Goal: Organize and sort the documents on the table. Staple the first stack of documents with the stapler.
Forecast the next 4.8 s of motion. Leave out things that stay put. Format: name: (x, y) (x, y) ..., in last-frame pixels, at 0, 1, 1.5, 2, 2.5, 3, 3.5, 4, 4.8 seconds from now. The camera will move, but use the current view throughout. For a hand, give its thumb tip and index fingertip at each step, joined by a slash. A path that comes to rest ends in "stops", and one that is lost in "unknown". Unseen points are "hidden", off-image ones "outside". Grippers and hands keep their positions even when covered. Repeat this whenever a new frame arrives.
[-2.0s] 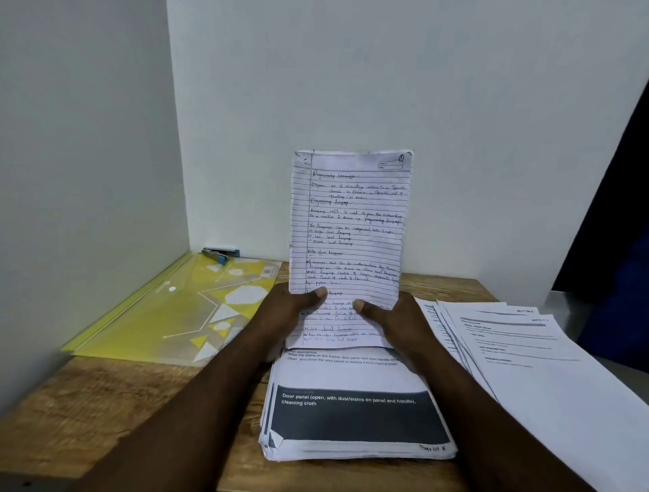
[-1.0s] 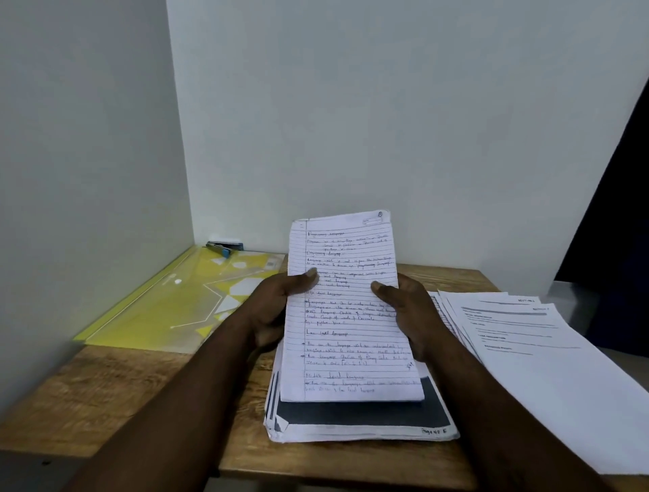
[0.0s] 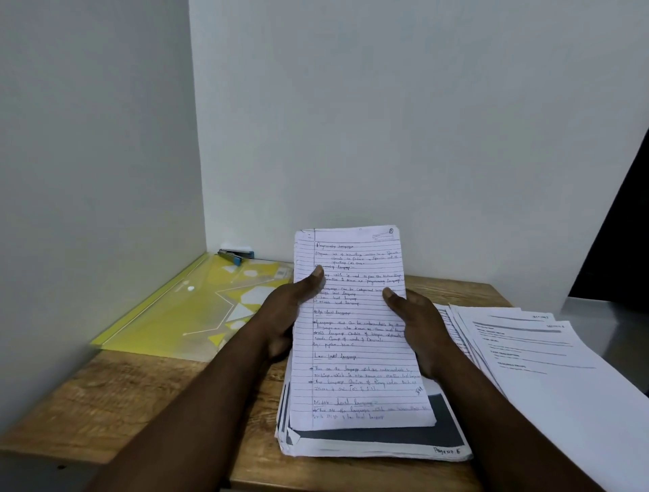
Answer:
stack of handwritten lined pages: (354, 323) (365, 250) (357, 251) (304, 260) (199, 311) (194, 317) (198, 310) (203, 306) (198, 271)
small blue and silver stapler: (234, 257) (234, 257) (234, 257) (234, 257) (234, 257) (230, 254) (243, 257) (261, 235) (289, 303)
left hand: (323, 270)/(336, 280) (335, 246)/(336, 241) (330, 280)/(335, 268) (281, 258)/(289, 256) (165, 310)/(170, 306) (166, 299)/(164, 291) (164, 299)/(164, 288) (166, 299)/(169, 292) (161, 273)/(171, 264)
right hand: (386, 291)/(374, 289) (392, 238)/(389, 230) (372, 270)/(368, 267) (324, 266)/(319, 263) (253, 262)/(257, 282) (226, 262)/(238, 259) (248, 262)/(254, 266) (271, 230)/(269, 235) (276, 271)/(269, 284)

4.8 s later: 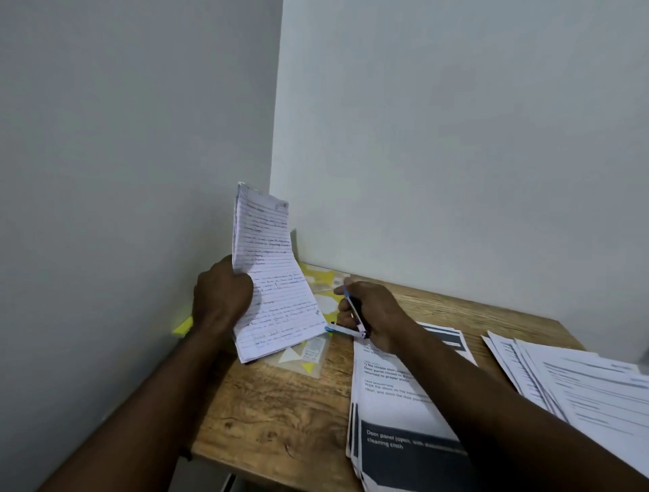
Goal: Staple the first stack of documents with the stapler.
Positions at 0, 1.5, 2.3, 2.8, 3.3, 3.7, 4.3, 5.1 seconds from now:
stack of handwritten lined pages: (271, 276) (279, 295) (379, 291) (371, 294) stops
small blue and silver stapler: (352, 318) (347, 308) (456, 320) (465, 323) (451, 327) (465, 321) (465, 321) (467, 326)
left hand: (240, 275)/(247, 267) (254, 297)/(261, 282) (364, 291)/(361, 272) (348, 296)/(351, 275) (351, 299)/(356, 277) (353, 301)/(360, 278) (354, 301)/(357, 282) (350, 302)/(352, 282)
right hand: (344, 284)/(335, 296) (351, 302)/(345, 303) (465, 299)/(440, 295) (472, 307)/(457, 303) (457, 314)/(443, 312) (455, 320)/(454, 311) (456, 320)/(453, 313) (447, 314)/(448, 321)

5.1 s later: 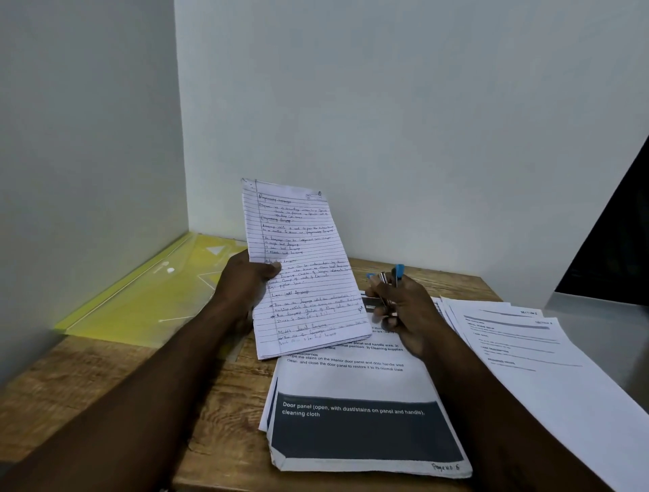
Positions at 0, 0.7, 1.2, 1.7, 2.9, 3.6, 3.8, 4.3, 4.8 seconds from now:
stack of handwritten lined pages: (301, 269) (302, 270) (301, 268) (300, 271) (320, 311) (350, 215) (347, 248) (350, 257) (349, 261)
small blue and silver stapler: (390, 288) (392, 291) (392, 288) (382, 288) (399, 279) (444, 215) (434, 249) (425, 257) (424, 253)
left hand: (274, 276)/(277, 254) (276, 275)/(279, 255) (281, 269)/(282, 248) (280, 266)/(284, 255) (294, 292)/(302, 265) (311, 213)/(314, 192) (314, 254)/(319, 240) (319, 197)/(321, 192) (325, 158)/(328, 151)
right hand: (372, 278)/(373, 285) (386, 276)/(378, 278) (377, 283)/(380, 279) (394, 259)/(366, 269) (365, 284)/(387, 285) (393, 220)/(427, 216) (380, 254)/(414, 252) (377, 270)/(394, 257) (380, 262)/(387, 238)

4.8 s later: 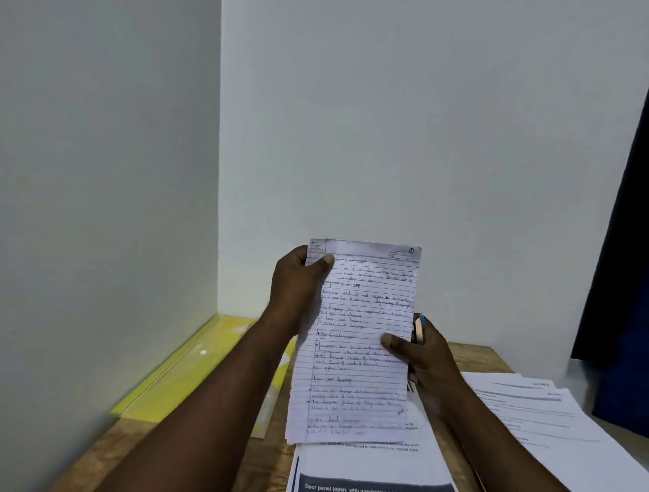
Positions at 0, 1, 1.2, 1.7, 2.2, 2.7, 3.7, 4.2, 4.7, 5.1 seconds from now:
stack of handwritten lined pages: (356, 341) (342, 396) (343, 396) (341, 395) (345, 393) (346, 392) (346, 398) (342, 409) stops
small blue and silver stapler: (419, 331) (396, 368) (396, 368) (397, 366) (399, 365) (398, 363) (402, 361) (395, 367) (389, 368) (389, 368)
left hand: (331, 259)/(333, 253) (319, 367)/(324, 350) (317, 356)/(322, 348) (317, 352)/(325, 355) (321, 361)/(331, 364) (327, 364)/(331, 359) (324, 373)/(333, 367) (308, 340)/(319, 347) (307, 336)/(316, 336) (309, 338)/(316, 334)
right hand: (382, 340)/(388, 318) (364, 378)/(365, 362) (364, 376)/(366, 362) (366, 372)/(367, 360) (371, 369)/(370, 357) (370, 369)/(370, 356) (373, 367)/(373, 353) (367, 376)/(365, 357) (364, 380)/(361, 361) (364, 380)/(361, 361)

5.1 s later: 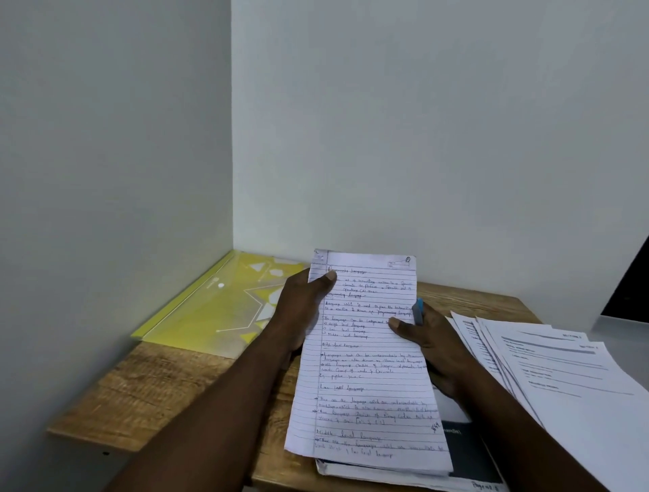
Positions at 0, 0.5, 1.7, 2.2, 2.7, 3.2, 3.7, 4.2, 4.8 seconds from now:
stack of handwritten lined pages: (365, 352) (365, 354) (365, 357) (356, 365) (353, 365) stops
small blue and silver stapler: (419, 311) (418, 312) (439, 282) (373, 267) (368, 274) (366, 272) (347, 264) (342, 266) (340, 266)
left hand: (333, 276)/(340, 273) (335, 277)/(340, 274) (327, 278)/(338, 279) (344, 280)/(343, 298) (336, 277)/(334, 295) (339, 283)/(332, 303) (338, 278)/(338, 297) (337, 278)/(333, 297) (337, 275)/(323, 299)
right hand: (391, 322)/(387, 303) (392, 322)/(387, 304) (446, 252)/(430, 252) (364, 286)/(355, 255) (355, 292)/(346, 261) (356, 289)/(345, 259) (342, 277)/(330, 258) (338, 273)/(325, 259) (339, 270)/(328, 262)

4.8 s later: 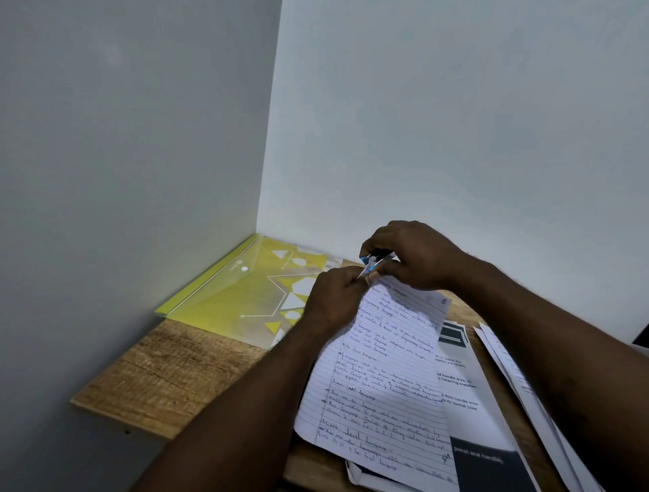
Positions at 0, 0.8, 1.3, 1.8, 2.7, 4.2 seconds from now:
left hand: (373, 271)/(357, 295) (369, 271)/(367, 291) (367, 271)/(367, 289) (361, 271)/(367, 271) (356, 268)/(359, 276) (361, 275)/(369, 268)
right hand: (375, 267)/(364, 256) (370, 271)/(362, 248) (368, 272)/(360, 246) (367, 273)/(361, 250) (364, 274)/(363, 257) (369, 283)/(377, 268)

